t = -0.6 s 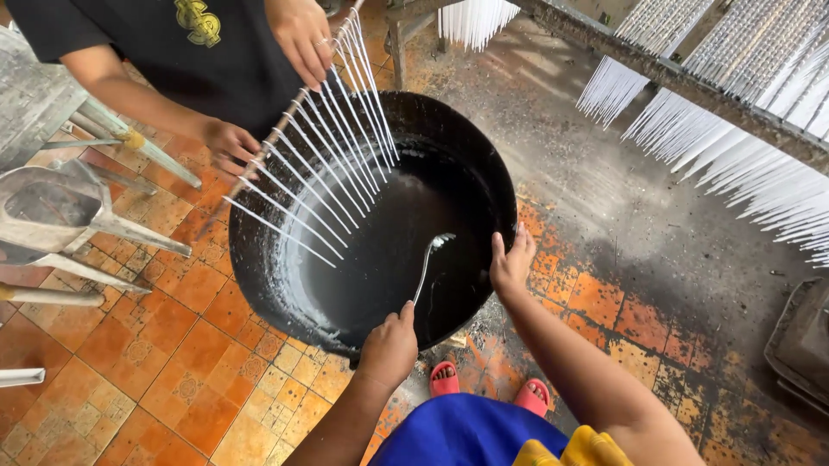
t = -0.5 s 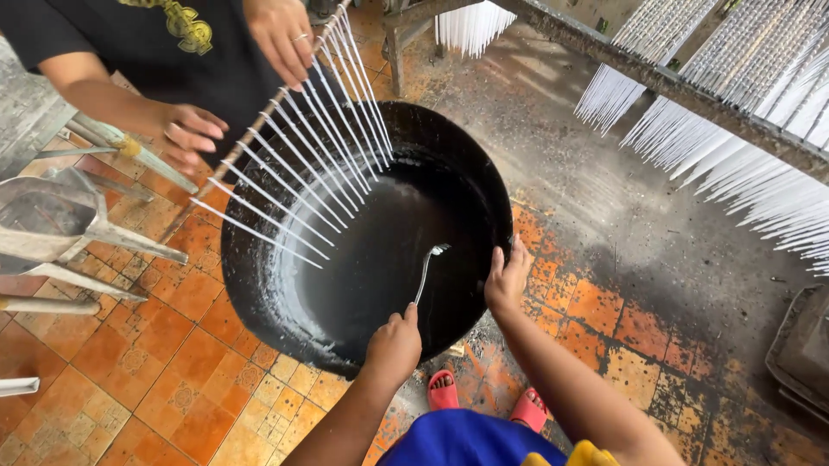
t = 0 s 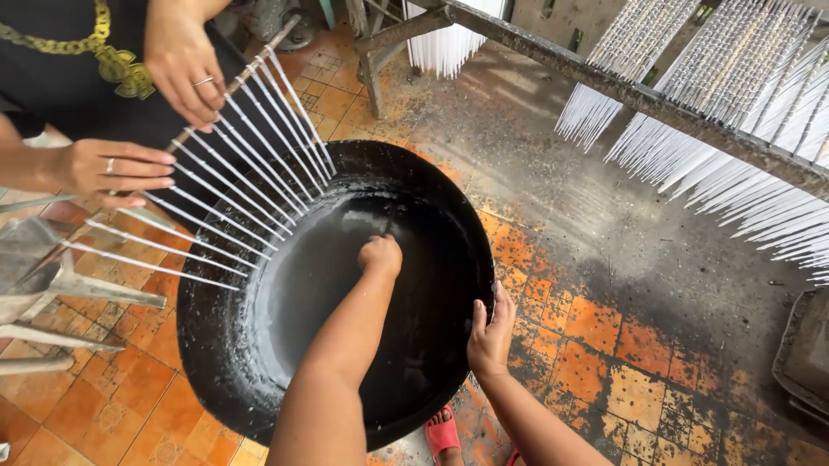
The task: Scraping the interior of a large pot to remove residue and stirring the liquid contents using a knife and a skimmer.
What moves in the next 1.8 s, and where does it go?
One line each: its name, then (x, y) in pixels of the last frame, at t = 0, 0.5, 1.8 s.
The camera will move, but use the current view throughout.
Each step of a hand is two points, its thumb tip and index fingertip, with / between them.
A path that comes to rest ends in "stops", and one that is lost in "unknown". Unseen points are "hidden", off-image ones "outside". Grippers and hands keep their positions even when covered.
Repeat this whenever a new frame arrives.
metal spoon-like skimmer: (387, 229) (379, 233) (336, 243)
left hand: (387, 248)/(383, 240) (374, 263)/(373, 255) (343, 274)/(336, 263)

